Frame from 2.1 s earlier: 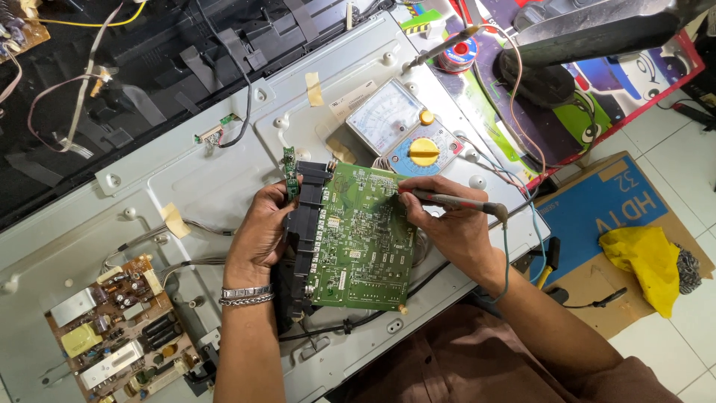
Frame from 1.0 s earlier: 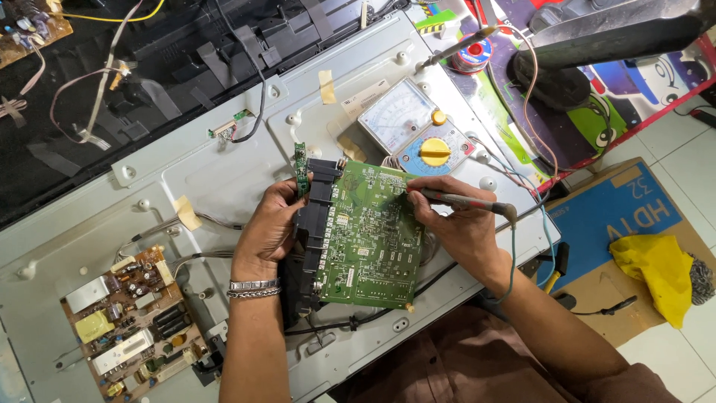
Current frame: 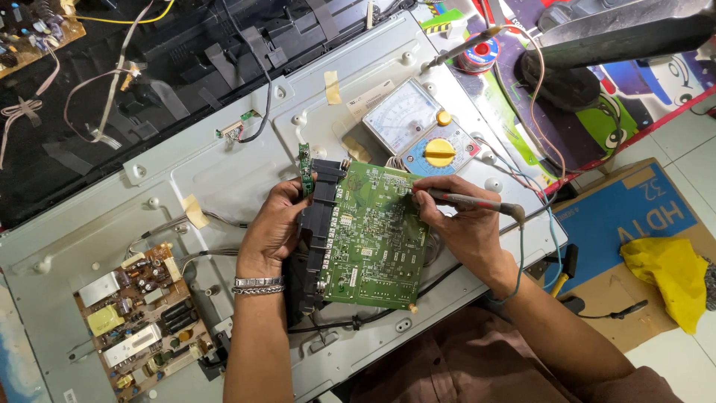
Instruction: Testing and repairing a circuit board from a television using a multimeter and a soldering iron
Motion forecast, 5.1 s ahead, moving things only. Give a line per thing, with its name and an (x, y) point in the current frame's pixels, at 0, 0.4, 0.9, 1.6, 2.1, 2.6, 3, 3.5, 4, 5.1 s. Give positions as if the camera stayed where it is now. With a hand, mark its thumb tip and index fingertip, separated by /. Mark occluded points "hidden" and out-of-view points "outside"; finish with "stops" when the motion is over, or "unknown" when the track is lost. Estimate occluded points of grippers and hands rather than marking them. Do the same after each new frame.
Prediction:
left hand: (324, 190)/(324, 189) (328, 192)/(318, 200) (330, 189)/(318, 198) (329, 189)/(319, 196) (326, 191)/(324, 192) (323, 190)/(323, 192) (323, 188)/(323, 191) (324, 189)/(325, 189) (323, 190)/(323, 189) (328, 190)/(315, 201)

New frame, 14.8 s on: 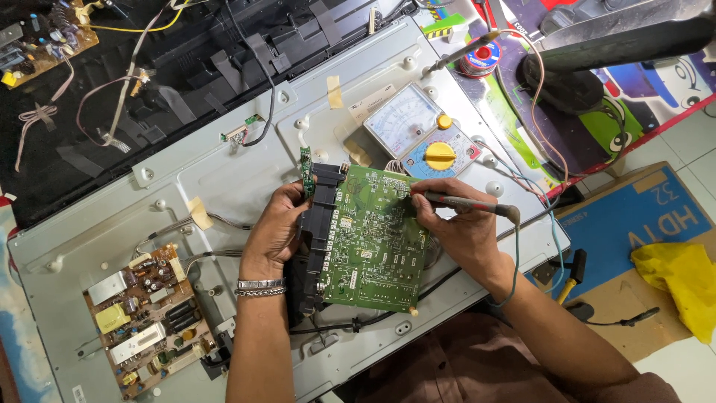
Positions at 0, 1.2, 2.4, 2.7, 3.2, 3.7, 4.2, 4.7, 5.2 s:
green TV circuit board: (365, 237) (367, 238) (366, 240) (365, 238) (366, 238) (374, 236) (400, 218) (391, 228) (404, 219)
red and grey multimeter probes: (470, 204) (479, 174) (444, 280) (464, 266) (491, 263) (190, 210) (171, 234) (167, 242) (169, 241)
left hand: (330, 194)/(323, 197) (325, 195)/(323, 192) (328, 198)/(324, 196) (326, 197)/(318, 200) (326, 195)/(321, 195) (371, 182)/(363, 181) (351, 175)/(351, 173) (346, 182)/(347, 177) (340, 184)/(342, 180)
right hand: (417, 196)/(414, 188) (436, 151)/(426, 143) (404, 247)/(375, 242) (423, 235)/(404, 227) (463, 226)/(442, 212) (175, 221)/(160, 231) (175, 250)/(202, 245) (173, 262)/(198, 260) (172, 256)/(201, 255)

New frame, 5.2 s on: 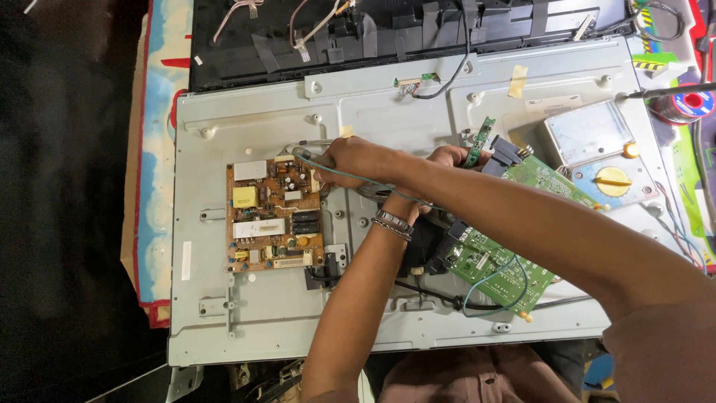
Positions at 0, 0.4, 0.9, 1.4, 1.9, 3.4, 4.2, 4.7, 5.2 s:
red and grey multimeter probes: (314, 158) (318, 158) (319, 158) (321, 158) (320, 157) (303, 170) (711, 293) (697, 276) (677, 264)
left hand: (468, 175)/(468, 172) (492, 174)/(492, 171) (477, 182)/(477, 178) (450, 218)/(451, 213) (448, 227)/(449, 221) (491, 179)/(486, 178) (483, 177)/(484, 175) (497, 173)/(488, 174) (500, 177)/(490, 179)
right hand: (314, 172)/(330, 183) (318, 172)/(327, 178) (321, 171)/(337, 185) (319, 171)/(334, 185) (322, 169)/(331, 180) (319, 195)/(329, 186) outside/(625, 251) (694, 237)/(633, 221) (637, 230)/(619, 213)

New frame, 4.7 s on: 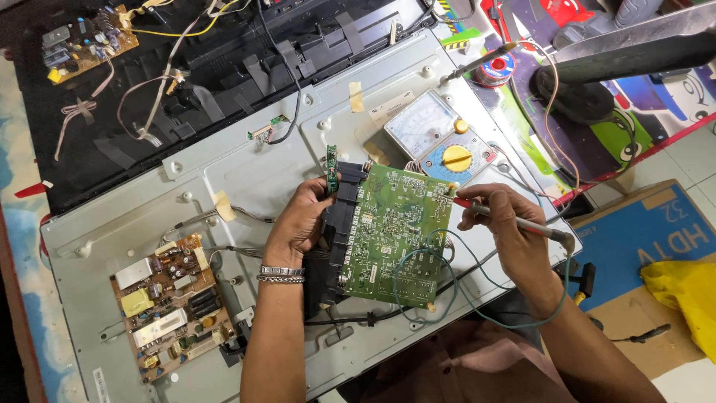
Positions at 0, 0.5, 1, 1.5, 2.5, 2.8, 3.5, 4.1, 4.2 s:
red and grey multimeter probes: (518, 222) (504, 216) (492, 213) (486, 216) (492, 208) (480, 253) (494, 185) (487, 194) (486, 194)
right hand: (501, 191)/(463, 190) (464, 199)/(452, 188) (452, 195)/(446, 182) (443, 199)/(438, 188) (451, 190)/(445, 176) (438, 232)/(434, 215) (448, 187)/(441, 178) (439, 193)/(435, 182) (439, 192)/(435, 182)

